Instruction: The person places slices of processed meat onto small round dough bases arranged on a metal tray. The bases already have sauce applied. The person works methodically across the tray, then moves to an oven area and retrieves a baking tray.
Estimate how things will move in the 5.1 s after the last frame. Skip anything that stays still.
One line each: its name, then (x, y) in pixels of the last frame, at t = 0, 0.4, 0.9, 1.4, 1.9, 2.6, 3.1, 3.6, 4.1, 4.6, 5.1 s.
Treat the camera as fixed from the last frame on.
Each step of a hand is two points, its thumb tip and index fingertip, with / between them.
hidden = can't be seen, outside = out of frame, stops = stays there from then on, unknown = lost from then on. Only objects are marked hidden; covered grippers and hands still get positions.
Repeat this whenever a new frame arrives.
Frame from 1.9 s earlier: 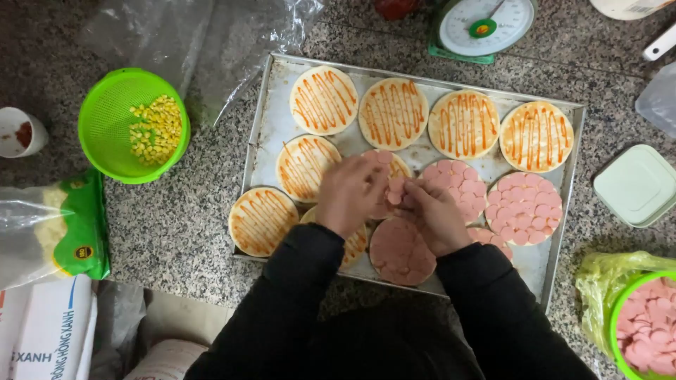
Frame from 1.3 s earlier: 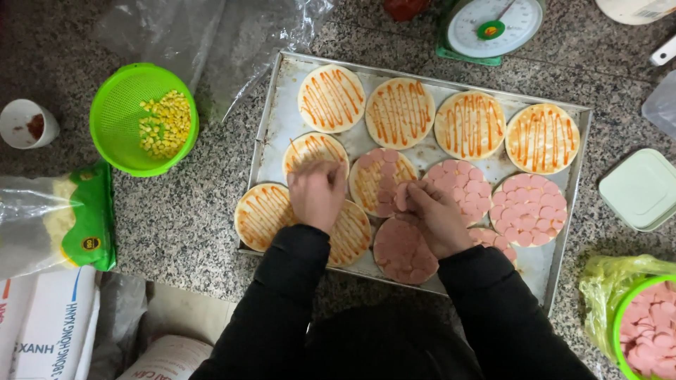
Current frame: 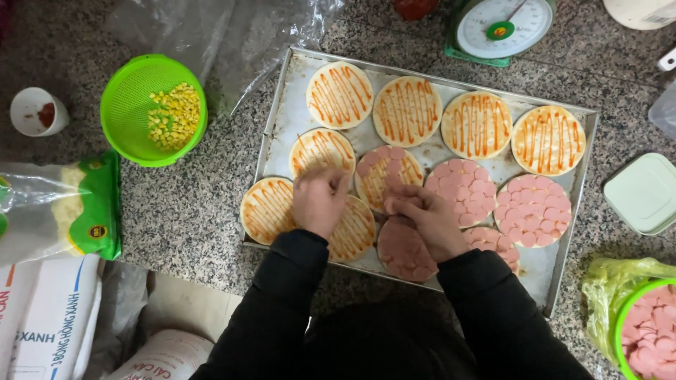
handful of pink meat slices: (399, 198) (404, 201) (401, 201) (397, 204) (402, 202) (398, 206) (413, 207) (417, 208) (408, 206) (413, 199) (426, 199)
left hand: (348, 179)/(344, 177) (362, 180)/(352, 182) (371, 185)/(363, 186) (387, 200)/(383, 196) (369, 200)/(362, 201) (393, 201)/(383, 201) (357, 190)/(351, 190) (374, 201)/(365, 200) (402, 200)/(399, 189) (369, 166)/(363, 168) (377, 161)/(374, 164)
right hand: (392, 200)/(392, 189) (400, 200)/(400, 193) (399, 189)/(396, 189) (393, 192)/(391, 197) (404, 189)/(402, 192) (402, 196)/(394, 197) (416, 204)/(414, 190) (420, 199)/(417, 192) (412, 195)/(403, 196) (414, 199)/(403, 187) (427, 190)/(421, 188)

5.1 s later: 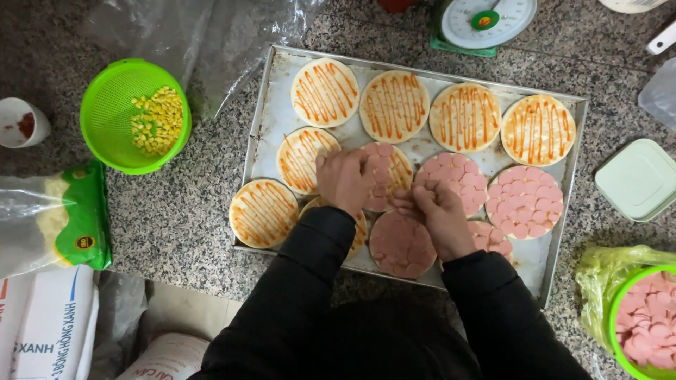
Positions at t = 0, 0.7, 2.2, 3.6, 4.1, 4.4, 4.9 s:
handful of pink meat slices: (418, 196) (405, 195) (402, 196) (399, 204) (406, 199) (407, 193) (396, 196)
left hand: (368, 160)/(365, 163) (401, 191)/(395, 190) (392, 195)/(385, 194) (392, 197)/(385, 197) (346, 166)/(340, 166) (366, 168)/(356, 169) (387, 190)/(380, 185)
right hand: (418, 188)/(413, 185) (406, 194)/(402, 171) (408, 188)/(405, 190) (402, 190)/(389, 198) (406, 190)/(402, 193) (406, 191)/(404, 188) (402, 189)/(395, 191)

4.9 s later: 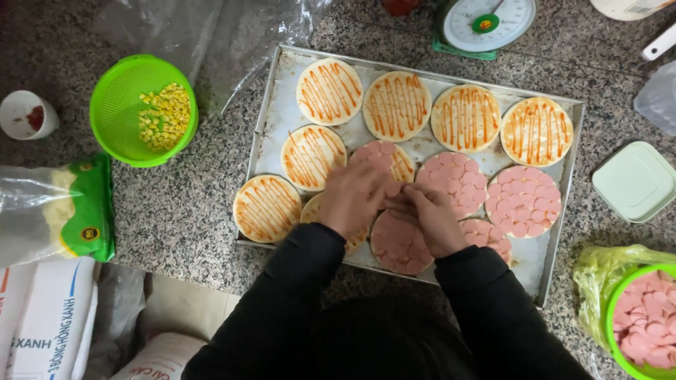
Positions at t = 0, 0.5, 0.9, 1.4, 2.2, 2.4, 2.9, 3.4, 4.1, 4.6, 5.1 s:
handful of pink meat slices: hidden hidden hidden hidden hidden (642, 318) (666, 328) (490, 254) (454, 221) (449, 217) (445, 210)
left hand: (390, 186)/(383, 181) (362, 176)/(358, 173) (363, 173)/(356, 172) (367, 181)/(357, 186) (499, 272)/(495, 267) (518, 283)/(512, 277) (525, 286)/(517, 276) (506, 264)/(510, 250) (466, 217)/(458, 208) (455, 211)/(451, 209) (443, 201)/(441, 200)
right hand: (404, 186)/(397, 188) (403, 189)/(390, 188) (407, 189)/(394, 188) (461, 207)/(450, 203) (632, 326)/outside (628, 314)/(652, 301) outside (500, 227)/(489, 233) (458, 189)/(434, 187) (451, 191)/(438, 190) (444, 192)/(431, 197)

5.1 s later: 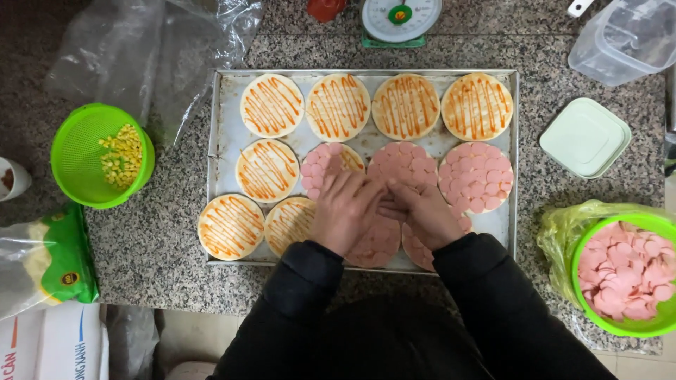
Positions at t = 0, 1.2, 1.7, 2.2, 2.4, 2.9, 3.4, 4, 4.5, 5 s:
handful of pink meat slices: (391, 197) (398, 182) (392, 180) (390, 187) (406, 192) (402, 187) (393, 187) (390, 188) (400, 185) (398, 188)
left hand: (380, 189)/(379, 189) (348, 154)/(343, 156) (347, 151)/(338, 156) (367, 178)/(363, 176) (346, 161)/(341, 165) (356, 159)/(348, 166) (354, 156)/(346, 164) (370, 183)/(366, 179) (359, 172)/(350, 174) (359, 168)/(350, 173)
right hand: (385, 180)/(376, 188) (390, 173)/(397, 175) (384, 173)/(391, 177) (387, 172)/(376, 177) (407, 170)/(397, 183) (394, 180)/(389, 167) (397, 172)/(387, 180) (386, 189)/(381, 172) (397, 178)/(401, 178) (400, 176)/(395, 183)

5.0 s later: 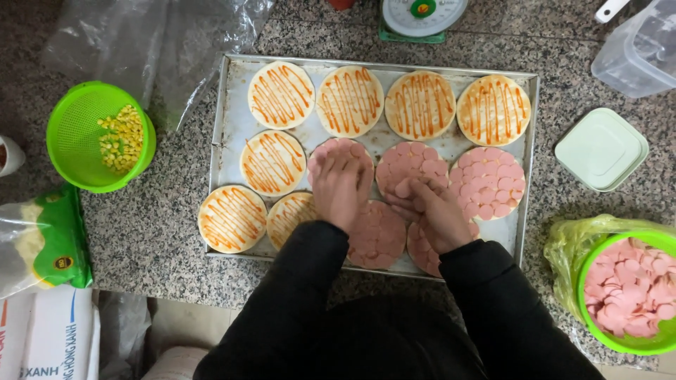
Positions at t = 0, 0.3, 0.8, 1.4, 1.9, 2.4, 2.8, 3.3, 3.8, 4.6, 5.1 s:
handful of pink meat slices: (407, 190) (399, 194) (406, 192) (401, 196) (407, 202) (402, 197) (400, 197) (392, 202) (390, 196) (399, 187) (394, 186)
left hand: (368, 167)/(359, 172) (390, 192)/(386, 189) (369, 187)/(362, 187) (367, 182)/(353, 183) (348, 186)/(346, 183) (354, 191)/(344, 181) (370, 197)/(365, 193) (385, 197)/(376, 198) (369, 187)/(363, 183) (363, 157)/(353, 158) (367, 156)/(360, 157)
right hand: (411, 178)/(404, 185) (401, 182)/(396, 187) (407, 185)/(406, 186) (400, 188)/(400, 188) (414, 180)/(407, 186) (399, 197)/(392, 189) (394, 190)/(385, 185) (393, 193)/(377, 182) (384, 189)/(375, 188) (399, 183)/(389, 171) (397, 178)/(390, 180)

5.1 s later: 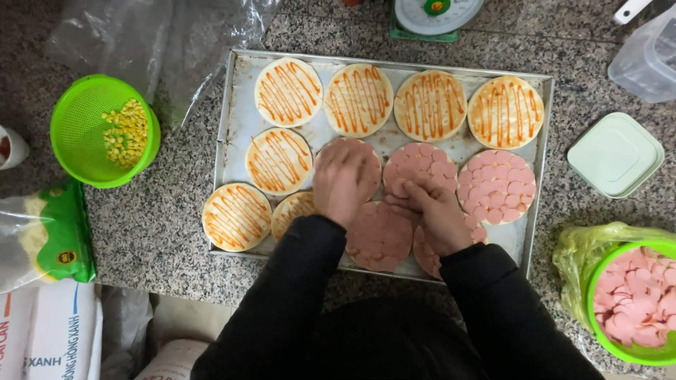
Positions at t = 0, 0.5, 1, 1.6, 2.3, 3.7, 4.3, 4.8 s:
handful of pink meat slices: (402, 189) (397, 192) (407, 189) (398, 190) (407, 193) (362, 220) (350, 223) (348, 226)
left hand: (376, 158)/(368, 159) (382, 184)/(378, 181) (364, 174)/(355, 173) (379, 180)/(373, 169) (344, 176)/(338, 179) (309, 217)/(304, 215) (319, 206)/(313, 207) (313, 196)/(304, 201)
right hand: (406, 181)/(399, 182) (401, 182)/(394, 190) (408, 182)/(408, 187) (402, 181)/(403, 189) (410, 180)/(408, 192) (362, 210)/(354, 217) (349, 221)/(351, 219) (347, 223)/(350, 224)

